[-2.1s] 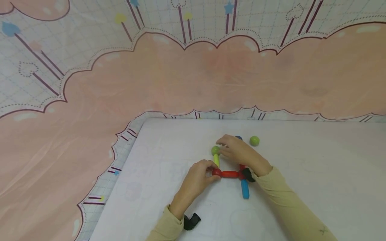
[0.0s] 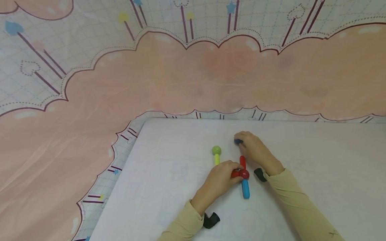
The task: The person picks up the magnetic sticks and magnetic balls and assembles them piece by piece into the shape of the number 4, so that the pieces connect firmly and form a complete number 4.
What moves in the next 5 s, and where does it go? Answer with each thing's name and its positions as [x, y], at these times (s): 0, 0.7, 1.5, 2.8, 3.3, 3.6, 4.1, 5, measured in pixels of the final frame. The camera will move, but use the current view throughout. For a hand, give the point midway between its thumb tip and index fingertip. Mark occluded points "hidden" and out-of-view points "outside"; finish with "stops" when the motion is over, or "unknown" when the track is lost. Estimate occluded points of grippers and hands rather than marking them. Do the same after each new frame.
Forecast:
dark blue magnetic ball: [238, 141] [238, 143] [240, 144] [241, 150] [240, 150] [240, 150] [241, 146] [241, 146]
right hand: [234, 142] [233, 143] [236, 144] [238, 150] [236, 150] [236, 150] [238, 146] [248, 142]

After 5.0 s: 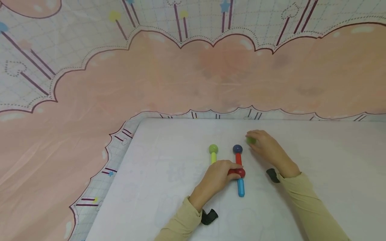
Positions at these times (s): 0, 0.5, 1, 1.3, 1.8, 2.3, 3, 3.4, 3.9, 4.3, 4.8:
green magnetic ball: [251, 140] [252, 142] [254, 147] [254, 148] [256, 152] [256, 160] [257, 165] [254, 175] [253, 183] [251, 187] [248, 194]
right hand: [244, 141] [246, 143] [249, 147] [249, 147] [251, 152] [251, 160] [252, 166] [249, 175] [247, 185] [246, 188] [243, 195]

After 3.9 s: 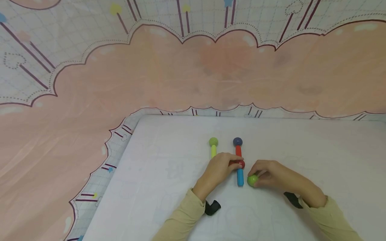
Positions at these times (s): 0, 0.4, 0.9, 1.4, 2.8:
green magnetic ball: [253, 180] [251, 184] [248, 191] [246, 192] hidden
right hand: [247, 182] [246, 185] [243, 192] [241, 193] unknown

